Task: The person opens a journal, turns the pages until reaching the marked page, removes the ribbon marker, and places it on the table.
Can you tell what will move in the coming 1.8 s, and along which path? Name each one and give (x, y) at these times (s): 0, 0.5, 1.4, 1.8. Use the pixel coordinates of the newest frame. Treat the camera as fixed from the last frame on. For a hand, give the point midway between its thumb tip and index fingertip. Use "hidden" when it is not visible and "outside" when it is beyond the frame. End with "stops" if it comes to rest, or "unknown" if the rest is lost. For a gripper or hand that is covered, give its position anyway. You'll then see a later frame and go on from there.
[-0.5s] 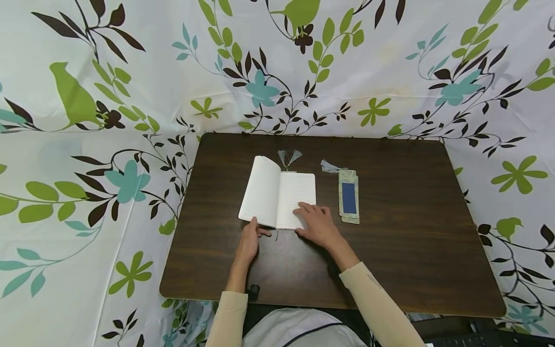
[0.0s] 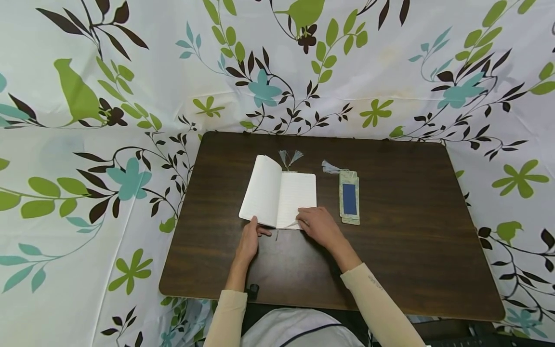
right hand: (296, 224) (298, 222) (308, 205) (287, 214)

